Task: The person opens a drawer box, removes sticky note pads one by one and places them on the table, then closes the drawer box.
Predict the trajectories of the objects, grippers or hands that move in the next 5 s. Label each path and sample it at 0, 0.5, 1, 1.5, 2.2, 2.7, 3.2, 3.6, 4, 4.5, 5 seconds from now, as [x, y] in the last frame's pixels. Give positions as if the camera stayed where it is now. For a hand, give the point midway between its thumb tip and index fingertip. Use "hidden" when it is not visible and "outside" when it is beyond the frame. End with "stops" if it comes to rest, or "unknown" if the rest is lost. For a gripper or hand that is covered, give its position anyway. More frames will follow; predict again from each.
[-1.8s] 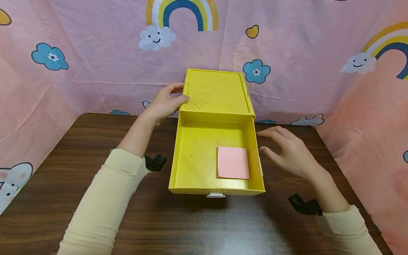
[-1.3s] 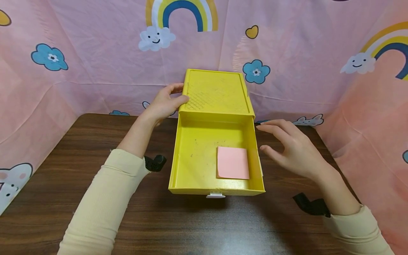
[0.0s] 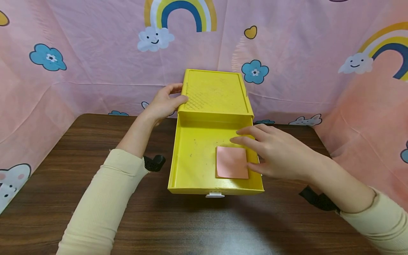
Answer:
right hand: [233, 154] [227, 162] [222, 166] [219, 166] [212, 168] [209, 170] [213, 170] [213, 170] [213, 170] [216, 167] [218, 164]

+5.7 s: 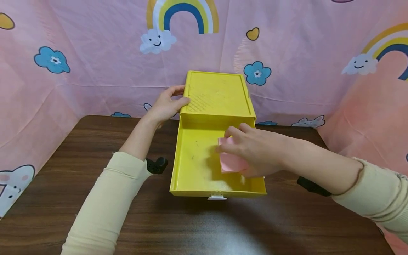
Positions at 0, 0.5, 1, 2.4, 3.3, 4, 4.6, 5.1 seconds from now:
pink sticky note pad: [233, 156] [241, 151] [250, 148] [276, 146] [274, 152] [272, 156] [273, 161] [274, 164]
right hand: [222, 162] [230, 159] [239, 157] [262, 152] [262, 156] [263, 159] [263, 162] [263, 165]

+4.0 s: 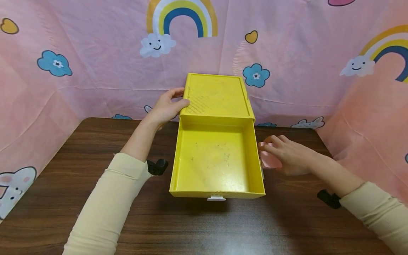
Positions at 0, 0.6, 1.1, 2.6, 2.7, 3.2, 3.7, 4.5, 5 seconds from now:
pink sticky note pad: [272, 157] [273, 162] [273, 166] [275, 168] [275, 168] [275, 167] [275, 168] [272, 169] [272, 169]
right hand: [262, 160] [262, 163] [263, 167] [265, 168] [265, 168] [266, 167] [265, 169] stops

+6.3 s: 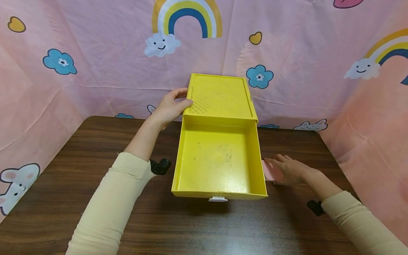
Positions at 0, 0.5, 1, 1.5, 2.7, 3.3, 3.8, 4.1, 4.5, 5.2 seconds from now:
right hand: [263, 170] [263, 165] [263, 160] [262, 156] [262, 152] [258, 155] [247, 165] [238, 174] [224, 191] [211, 206]

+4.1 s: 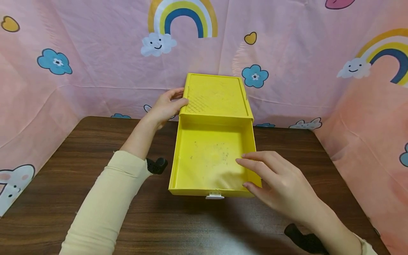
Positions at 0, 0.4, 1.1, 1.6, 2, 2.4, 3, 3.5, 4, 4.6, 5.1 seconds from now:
yellow plastic drawer: [215, 156] [215, 156] [215, 156] [215, 156] [215, 156] [216, 155] [216, 155] [216, 155] [216, 153] [216, 147] [216, 142]
right hand: [234, 171] [220, 188] [208, 202] [207, 199] [205, 199] [204, 199] [204, 196] [204, 195] [205, 189] [205, 176] [205, 167]

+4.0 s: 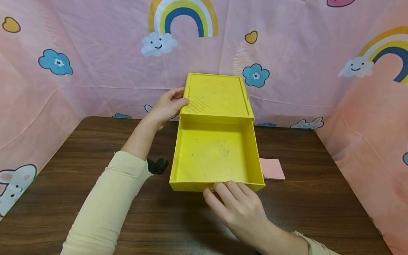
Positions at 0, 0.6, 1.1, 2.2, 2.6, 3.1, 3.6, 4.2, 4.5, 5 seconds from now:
yellow plastic drawer: [217, 153] [216, 147] [217, 142] [217, 136] [217, 133] [217, 130] [217, 128] [216, 127] stops
right hand: [205, 189] [206, 176] [205, 167] [206, 150] [207, 145] [206, 139] [205, 133] [205, 129] [205, 126] [206, 123]

